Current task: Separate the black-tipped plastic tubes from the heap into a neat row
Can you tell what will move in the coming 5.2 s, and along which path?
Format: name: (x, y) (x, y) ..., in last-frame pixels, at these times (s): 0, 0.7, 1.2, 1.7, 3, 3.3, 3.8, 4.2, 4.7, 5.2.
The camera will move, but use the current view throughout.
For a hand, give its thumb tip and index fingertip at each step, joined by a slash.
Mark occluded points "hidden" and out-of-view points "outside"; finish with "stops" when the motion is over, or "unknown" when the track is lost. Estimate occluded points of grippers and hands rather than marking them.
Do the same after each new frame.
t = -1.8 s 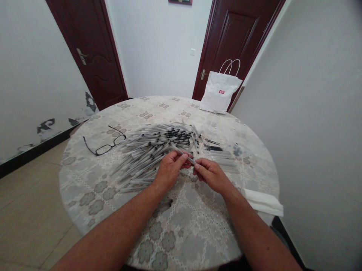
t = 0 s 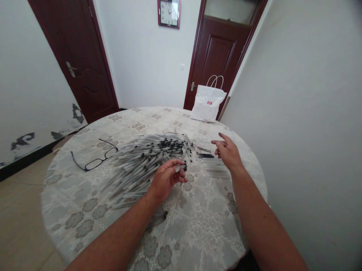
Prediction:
translucent black-tipped pen tube: (178, 168) (177, 163) (177, 165) (176, 165) (175, 163) (174, 163) (175, 162) (174, 163) (174, 163) (167, 159)
left hand: (181, 167)/(183, 165) (178, 161)/(179, 160) (184, 165)/(184, 165) (183, 165)/(183, 164) (184, 165)/(184, 164) (184, 165)/(184, 164) (184, 165)/(184, 164) (184, 164)/(184, 164) (178, 161)/(177, 162) (173, 158)/(171, 159)
right hand: (216, 144)/(216, 136) (195, 169)/(191, 175) (192, 172)/(192, 178) (196, 165)/(192, 177) (193, 167)/(192, 176) (194, 167)/(189, 171) (193, 169)/(190, 166) (192, 169)/(190, 167) (190, 172)/(191, 171) (196, 174)/(193, 172)

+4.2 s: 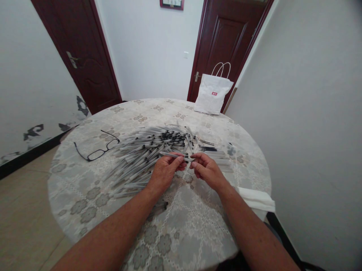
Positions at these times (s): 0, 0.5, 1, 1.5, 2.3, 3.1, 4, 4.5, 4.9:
translucent black-tipped pen tube: (175, 155) (174, 155) (167, 151) (173, 153) (167, 151) (173, 154) (183, 163) (217, 153) (217, 163)
thin black ink refill: hidden hidden hidden hidden (202, 164) (210, 147) hidden hidden hidden
left hand: (184, 157)/(184, 157) (178, 153)/(177, 155) (173, 150)/(171, 152) (177, 153)/(177, 155) (173, 150)/(173, 152) (178, 154)/(177, 155) (188, 163)/(189, 169) (188, 167)/(191, 169) (186, 165)/(189, 167)
right hand: (193, 162)/(191, 159) (191, 165)/(192, 163) (197, 167)/(194, 165) (229, 147)/(230, 139) (209, 166)/(205, 166) (220, 148)/(218, 148) (197, 158)/(193, 155) (212, 155)/(210, 153) (224, 165)/(220, 165)

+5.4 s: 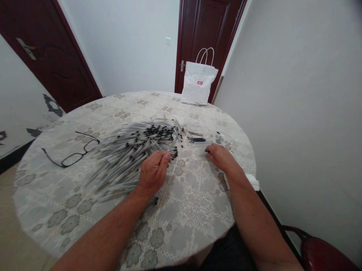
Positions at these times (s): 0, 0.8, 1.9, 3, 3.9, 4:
translucent black-tipped pen tube: hidden hidden (141, 205) (174, 151) (160, 153) (161, 153)
left hand: (168, 156)/(173, 156) (147, 145)/(157, 146) (126, 137)/(143, 139) (149, 150)/(155, 149) (168, 152)/(170, 154) (168, 153)/(170, 153)
right hand: (209, 154)/(206, 153) (155, 210)/(153, 202) (157, 205)/(158, 199) (189, 152)/(189, 151) (185, 153)/(184, 163) (185, 153)/(184, 163)

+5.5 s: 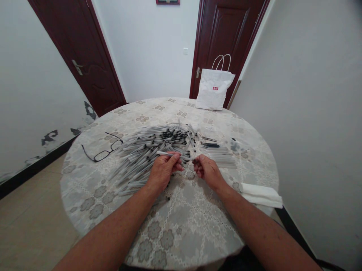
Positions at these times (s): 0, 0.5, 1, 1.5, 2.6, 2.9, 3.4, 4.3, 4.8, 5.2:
translucent black-tipped pen tube: (174, 156) (174, 156) (168, 153) (169, 153) (159, 150) (161, 150) (172, 153) (185, 166) (179, 170) (176, 158)
left hand: (179, 155)/(180, 155) (180, 155)/(181, 155) (172, 150)/(174, 152) (174, 151)/(175, 153) (167, 147)/(168, 150) (168, 149)/(170, 151) (178, 158)/(181, 162) (189, 167)/(185, 182) (182, 162)/(189, 169) (177, 155)/(179, 155)
right hand: (199, 157)/(193, 163) (197, 158)/(193, 164) (199, 159)/(198, 157) (237, 136)/(239, 130) (224, 146)/(222, 145) (224, 144)/(223, 145) (201, 149)/(198, 148) (189, 162)/(187, 163) (204, 155)/(201, 155) (220, 129)/(218, 124)

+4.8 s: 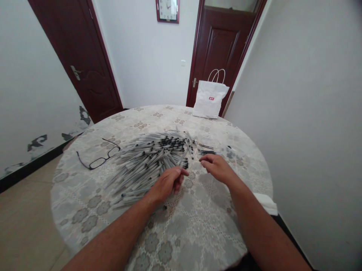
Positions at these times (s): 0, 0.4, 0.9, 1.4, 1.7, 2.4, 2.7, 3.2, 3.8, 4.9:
translucent black-tipped pen tube: (179, 177) (175, 165) (182, 169) (218, 159) (217, 160) hidden hidden hidden hidden hidden
translucent black-tipped pen tube: (158, 210) (158, 210) (158, 210) (158, 210) (158, 210) (158, 210) (158, 210) (159, 211) (187, 156) (184, 161)
left hand: (182, 169)/(188, 176) (177, 163)/(179, 163) (185, 170)/(184, 169) (177, 163)/(177, 166) (178, 163)/(177, 166) (162, 153)/(161, 155) (157, 195)/(157, 192) (159, 224)/(163, 217) (189, 156)/(186, 155) (188, 158)/(188, 160)
right hand: (203, 162)/(200, 163) (217, 137)/(215, 133) (187, 177)/(184, 175) (221, 159)/(219, 157) (221, 159)/(219, 157) (219, 158)/(218, 156) (212, 161)/(210, 158) (207, 164)/(204, 160) (203, 159)/(200, 169) (195, 168)/(197, 177)

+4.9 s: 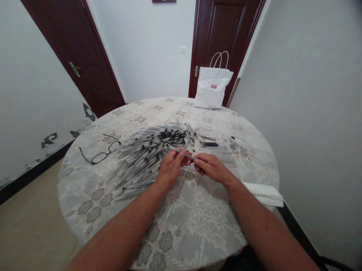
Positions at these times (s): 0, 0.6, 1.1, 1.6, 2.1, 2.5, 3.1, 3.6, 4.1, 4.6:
left hand: (186, 151)/(186, 153) (183, 150)/(183, 154) (186, 152)/(181, 143) (184, 153)/(187, 153) (183, 155)/(187, 153) (186, 154)/(188, 151) (184, 151)/(186, 152) stops
right hand: (194, 161)/(196, 170) (195, 163)/(194, 170) (208, 161)/(204, 161) (210, 138)/(207, 137) (199, 149)/(199, 158) (199, 148)/(200, 159) (199, 149)/(197, 158) (198, 150)/(196, 159) (197, 151)/(196, 159) (195, 153)/(194, 151)

